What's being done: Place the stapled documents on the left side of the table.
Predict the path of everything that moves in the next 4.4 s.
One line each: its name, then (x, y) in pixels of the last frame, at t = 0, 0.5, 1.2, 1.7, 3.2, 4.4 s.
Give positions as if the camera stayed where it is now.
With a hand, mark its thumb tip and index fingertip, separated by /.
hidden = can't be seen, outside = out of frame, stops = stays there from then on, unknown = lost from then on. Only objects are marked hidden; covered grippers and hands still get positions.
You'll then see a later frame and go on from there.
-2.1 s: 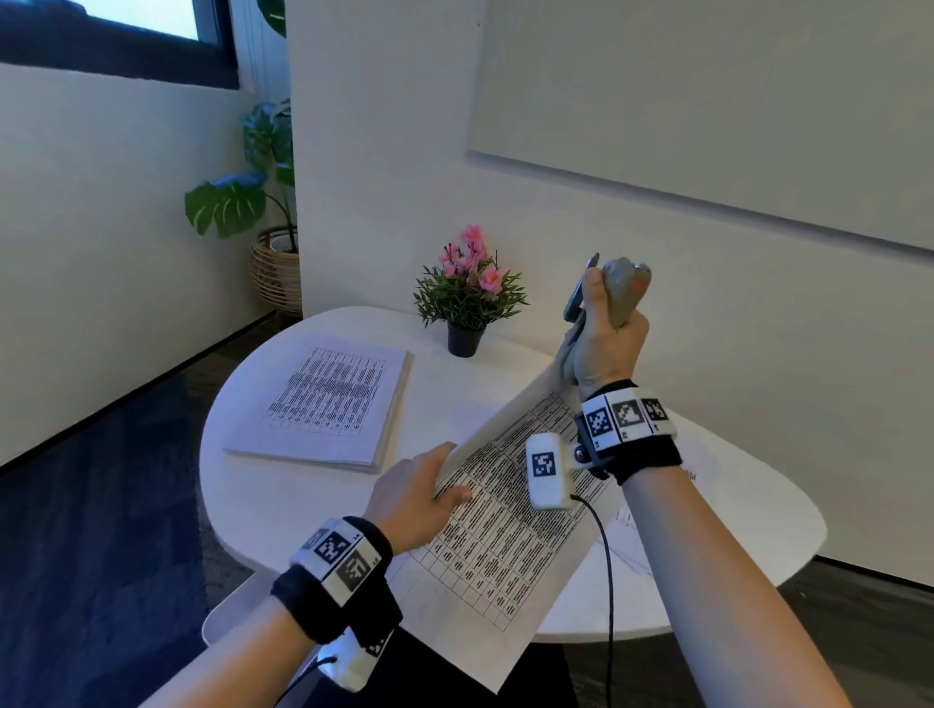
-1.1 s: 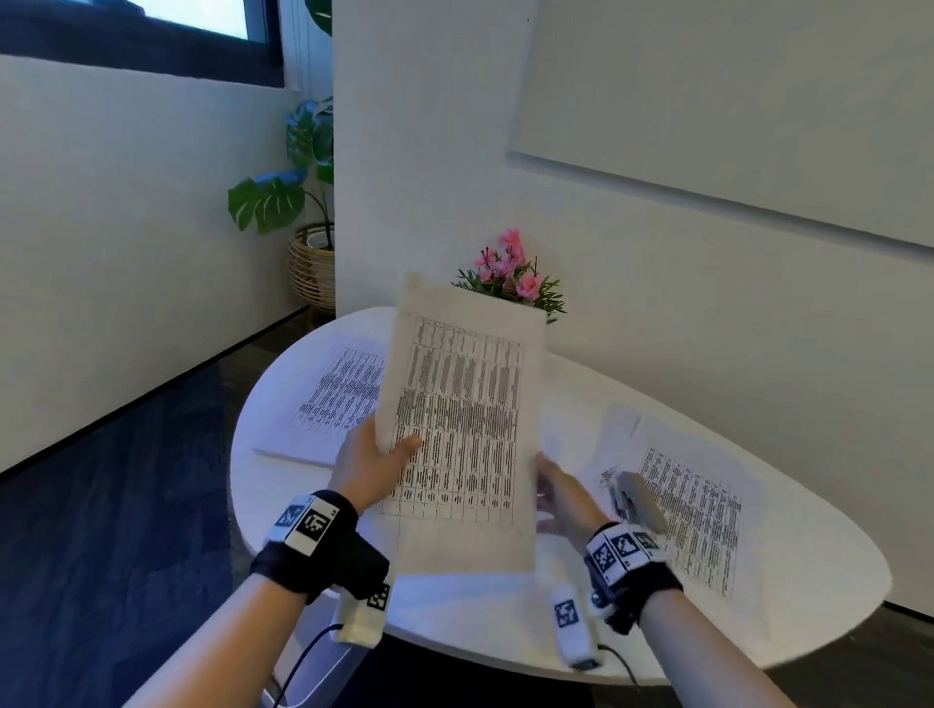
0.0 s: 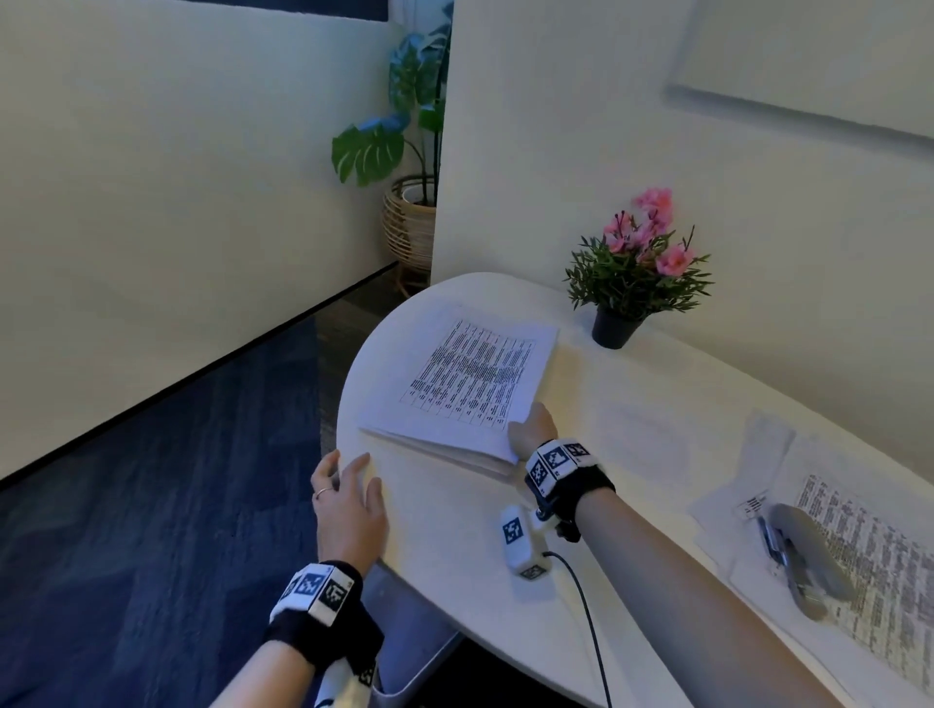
grey stapler: (804, 555) (804, 555) (804, 555) (798, 552) outside outside
set of printed documents: (854, 569) (854, 569) (854, 569) (854, 569) (861, 569) outside
left hand: (373, 482)/(366, 460) (374, 481)/(368, 460) (373, 482)/(338, 459) (371, 483)/(348, 474) (686, 620)/(676, 583) outside
right hand: (520, 428)/(534, 411) (508, 432)/(513, 425) (509, 421)/(529, 423) (785, 525)/(831, 557) outside outside

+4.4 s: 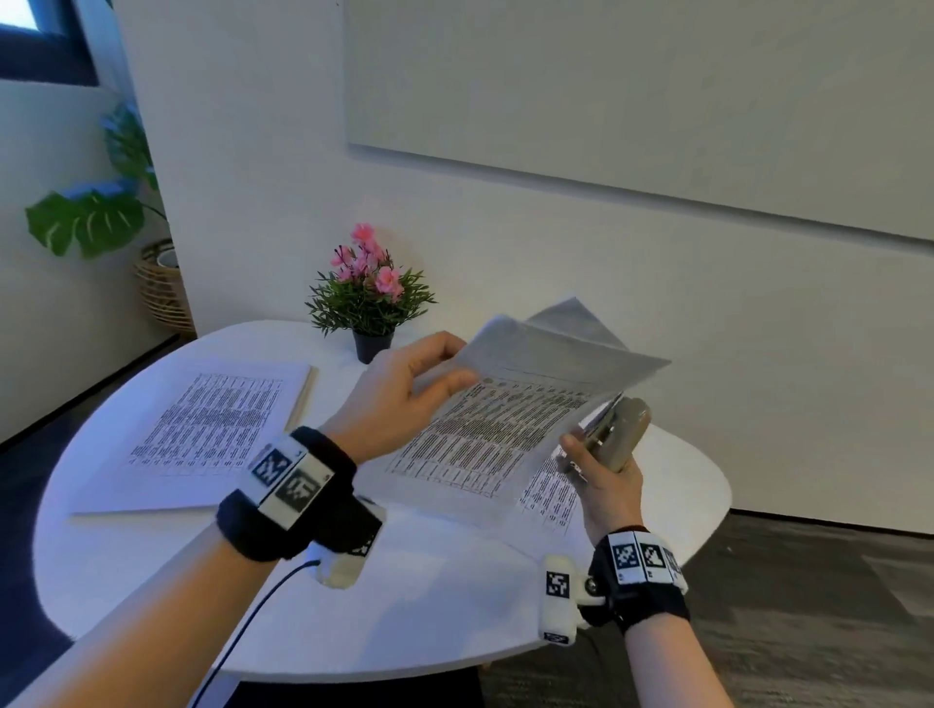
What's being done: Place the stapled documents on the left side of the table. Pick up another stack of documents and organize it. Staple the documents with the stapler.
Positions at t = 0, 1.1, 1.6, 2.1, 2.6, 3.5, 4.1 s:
grey stapler: (613, 435) (458, 545) (411, 529) (403, 524) (409, 498) (402, 473) (387, 482)
set of printed documents: (489, 423) (380, 675) (395, 689) (390, 678) (383, 628) (382, 619) (391, 609)
left hand: (476, 370)/(475, 369) (325, 645)/(321, 556) (369, 614)/(362, 537) (390, 620)/(372, 532) (387, 577)/(376, 497) (392, 570)/(376, 502) (381, 568)/(353, 485)
right hand: (563, 441)/(579, 430) (451, 552)/(471, 569) (407, 544)/(429, 544) (405, 529)/(428, 512) (408, 505)/(435, 496) (397, 476)/(423, 476) (388, 489)/(408, 478)

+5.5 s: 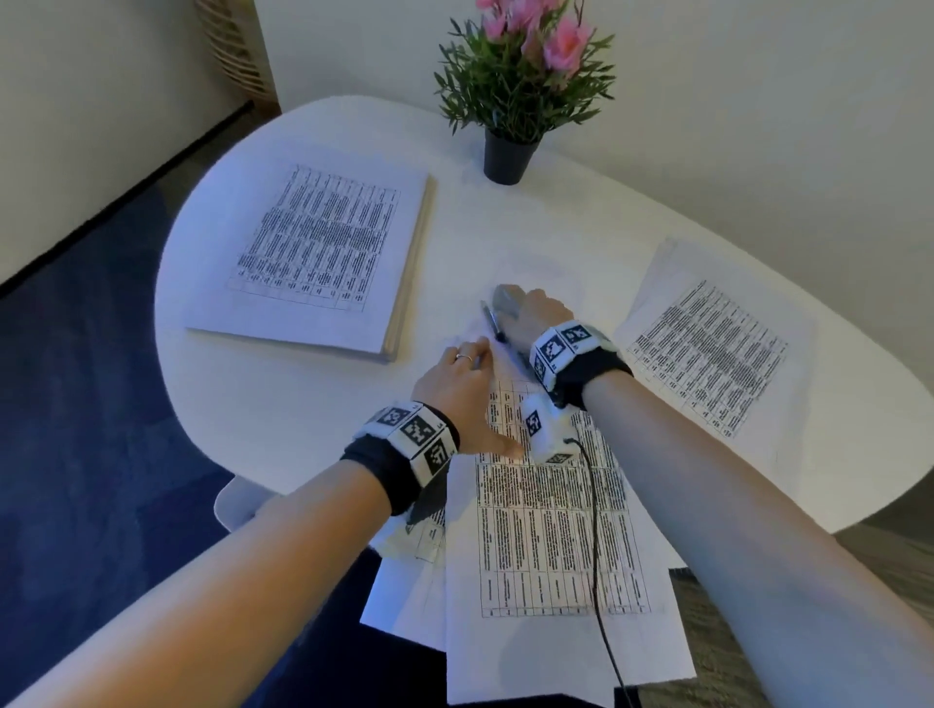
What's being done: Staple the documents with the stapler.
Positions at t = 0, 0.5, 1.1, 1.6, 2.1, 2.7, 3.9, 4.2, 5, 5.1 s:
grey stapler: (506, 309) (527, 358) (647, 372) (672, 408) stops
set of printed documents: (543, 511) (549, 505) (549, 505) (538, 504) (537, 514) (537, 516) (680, 368) (659, 397) (621, 397) (641, 386)
left hand: (526, 450)/(490, 347) (523, 385)/(501, 366) (411, 394)/(409, 388) (208, 375)/(226, 414) (200, 445)/(268, 491) (245, 455)/(211, 427) (521, 296)/(490, 243) (482, 282)/(479, 276) (502, 279)/(492, 231) (515, 266)/(505, 210)
right hand: (495, 309)/(524, 308) (528, 383)/(520, 343) (644, 392)/(640, 392) (555, 471)/(650, 428) (529, 503)/(609, 472) (543, 499)/(611, 484) (779, 315)/(761, 332) (783, 315)/(788, 388) (717, 303)/(725, 287) (733, 291)/(750, 294)

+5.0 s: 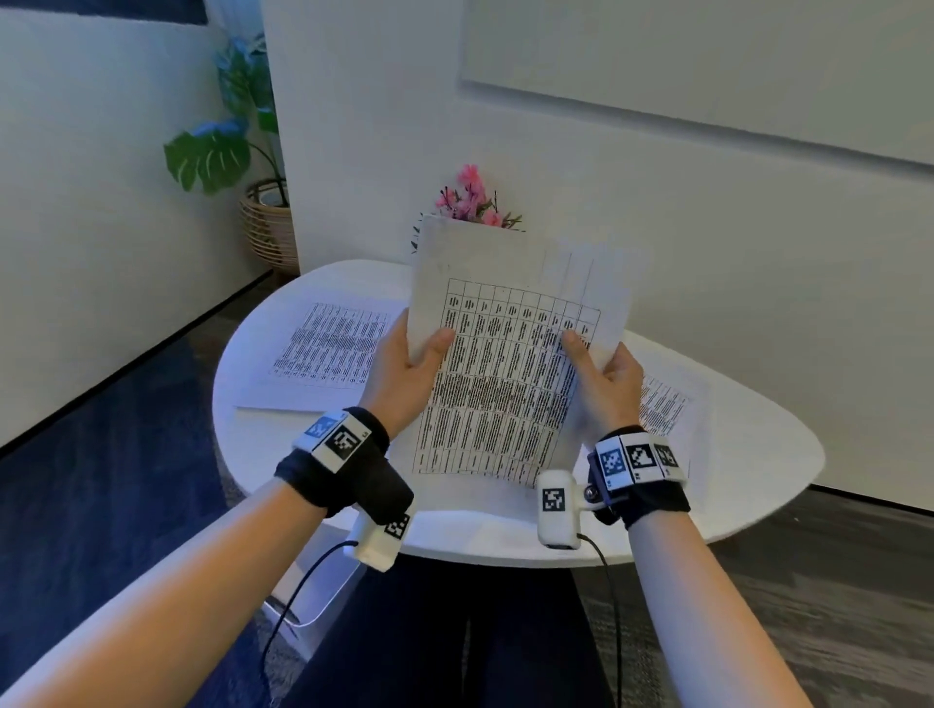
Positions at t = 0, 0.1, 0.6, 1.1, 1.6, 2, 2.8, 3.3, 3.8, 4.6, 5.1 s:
set of printed documents: (508, 368) (511, 355) (500, 358) (499, 363) (490, 364) (499, 321) (490, 376) (509, 313) (502, 340) (493, 341) (457, 377)
left hand: (448, 325)/(442, 305) (453, 317)/(447, 294) (467, 264)/(447, 243) (457, 378)/(443, 357) (442, 421)/(444, 426) (454, 389)/(443, 409) (469, 339)/(483, 333) (461, 301)/(448, 305) (463, 324)/(447, 311) (439, 373)/(427, 387) (410, 393)/(393, 406)
right hand: (564, 331)/(570, 325) (565, 322)/(572, 322) (539, 314)/(557, 301) (514, 397)/(537, 406) (507, 458)/(530, 460) (523, 407)/(531, 423) (557, 354)/(543, 318) (546, 338)/(559, 319) (559, 350)/(558, 336) (568, 425)/(551, 423) (583, 424)/(593, 428)

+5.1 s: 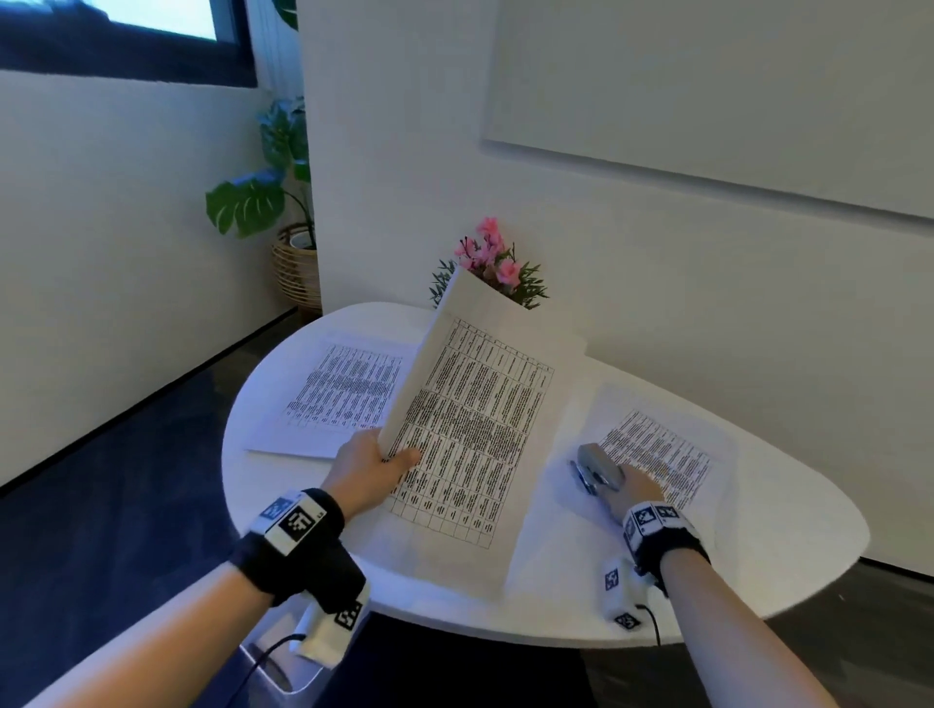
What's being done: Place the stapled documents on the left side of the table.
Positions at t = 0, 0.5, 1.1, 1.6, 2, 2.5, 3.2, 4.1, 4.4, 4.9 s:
grey stapler: (597, 470) (754, 304) (663, 293) (654, 465) (639, 480) (639, 480) (639, 480) (610, 451) (638, 479) (519, 452)
set of printed documents: (467, 431) (528, 466) (541, 517) (452, 444) (444, 403) (355, 418) (340, 387) stops
left hand: (418, 447)/(399, 460) (478, 460)/(464, 466) (497, 479)/(482, 485) (414, 454)/(401, 459) (409, 421)/(399, 419) (267, 442)/(278, 443) (268, 512)/(255, 483) (278, 515)/(279, 501) (338, 535)/(349, 524) (342, 531)/(349, 519)
right hand: (600, 483)/(610, 488) (705, 275)/(714, 288) (638, 274)/(626, 311) (647, 447)/(652, 463) (559, 409)/(550, 435) (427, 398)/(420, 410) (403, 416)/(405, 411) (582, 449)/(603, 435) (640, 499)/(655, 513) (538, 472)/(556, 469)

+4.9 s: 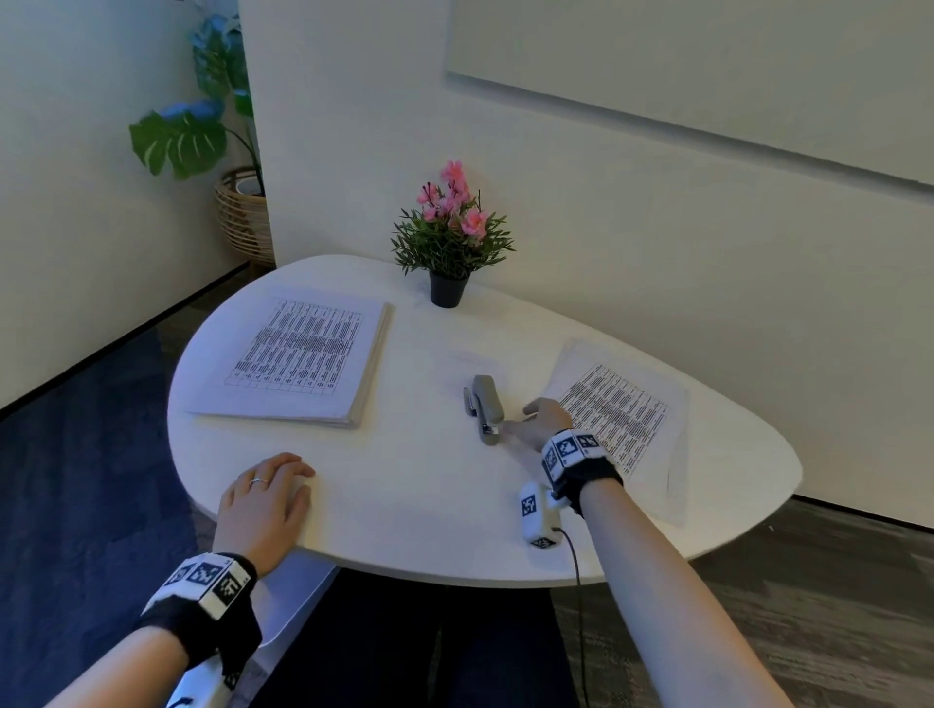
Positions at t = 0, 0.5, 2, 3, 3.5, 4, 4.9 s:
set of printed documents: (613, 418) (607, 415) (613, 435) (601, 455) (593, 451) (619, 361) (391, 381)
left hand: (303, 489)/(310, 478) (306, 494)/(312, 482) (307, 493)/(313, 482) (306, 492)/(311, 479) (305, 493)/(311, 480) (352, 474)/(332, 446) (359, 330)/(381, 315)
right hand: (503, 426)/(521, 422) (615, 473)/(643, 465) (699, 458)/(695, 442) (606, 496)/(678, 499) (629, 489)/(666, 477) (683, 417)/(677, 413) (462, 400)/(470, 390)

